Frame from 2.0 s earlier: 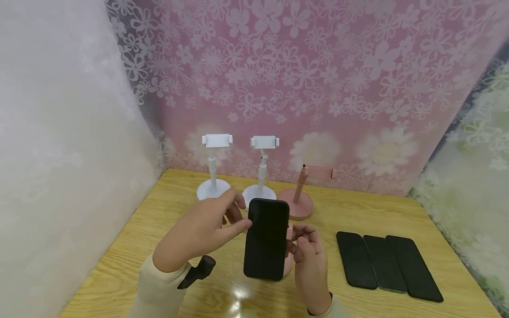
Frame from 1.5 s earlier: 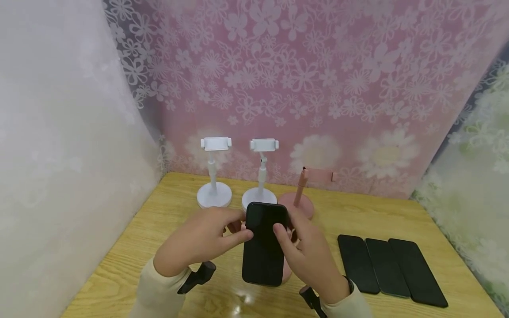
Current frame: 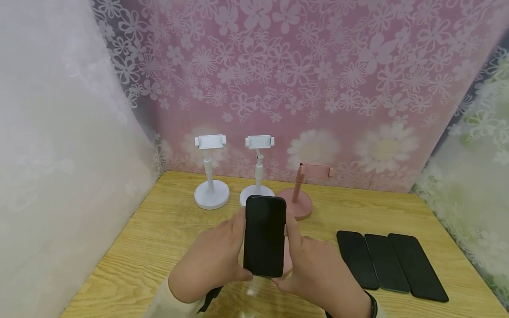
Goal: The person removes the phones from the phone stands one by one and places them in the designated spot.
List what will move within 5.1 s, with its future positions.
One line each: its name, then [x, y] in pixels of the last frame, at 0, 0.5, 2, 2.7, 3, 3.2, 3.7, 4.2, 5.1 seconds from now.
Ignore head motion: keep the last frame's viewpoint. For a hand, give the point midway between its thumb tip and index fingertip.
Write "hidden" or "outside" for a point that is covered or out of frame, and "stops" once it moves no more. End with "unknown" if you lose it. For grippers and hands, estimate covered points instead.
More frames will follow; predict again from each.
black smartphone: [265, 236] [269, 226] [272, 229] [268, 231] [267, 232] [270, 232] [273, 233] [275, 235] [282, 233]
pink phone stand: [285, 252] [273, 253] [269, 252] [259, 255] [257, 255] [259, 256] [264, 256] [265, 255] [265, 249]
left hand: [258, 242] [261, 241] [257, 231] [256, 231] [255, 228] [259, 228] stops
right hand: [284, 243] [284, 236] [291, 225] [259, 194] [246, 198] [250, 201] [256, 198] [258, 201] [266, 198]

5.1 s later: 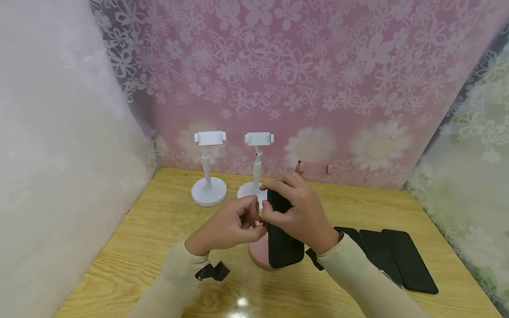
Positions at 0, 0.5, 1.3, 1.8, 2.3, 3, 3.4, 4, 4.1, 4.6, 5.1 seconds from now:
black smartphone: [285, 230] [282, 232] [286, 233] [286, 235] [287, 239] [284, 248] [290, 268] [324, 281] [326, 275] [324, 266] [323, 255]
pink phone stand: [267, 246] [265, 246] [268, 245] [269, 244] [269, 245] [268, 246] [273, 241] [279, 240] [278, 240] [278, 239] [280, 234]
left hand: [264, 226] [266, 227] [268, 229] [269, 227] [270, 226] [271, 225] [273, 223] [273, 223] [274, 224] [274, 223] [277, 220]
right hand: [269, 195] [269, 195] [272, 196] [276, 197] [278, 200] [275, 207] [278, 247] [308, 253] [306, 246] [306, 237] [315, 269]

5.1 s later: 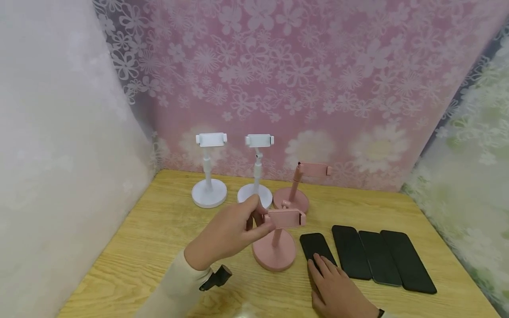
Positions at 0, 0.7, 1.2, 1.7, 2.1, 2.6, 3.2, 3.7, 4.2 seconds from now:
black smartphone: [321, 260] [328, 251] stops
pink phone stand: [277, 238] [280, 239] [277, 239] [278, 237] [281, 236] [281, 235] [281, 243] [364, 224] [341, 186]
left hand: [273, 223] [276, 224] [274, 224] [275, 224] [274, 223] [274, 224] [269, 217] [263, 229] [273, 234]
right hand: [313, 274] [316, 257] [319, 262] [315, 237] [307, 208] [295, 211] [303, 208] [386, 171] [367, 156]

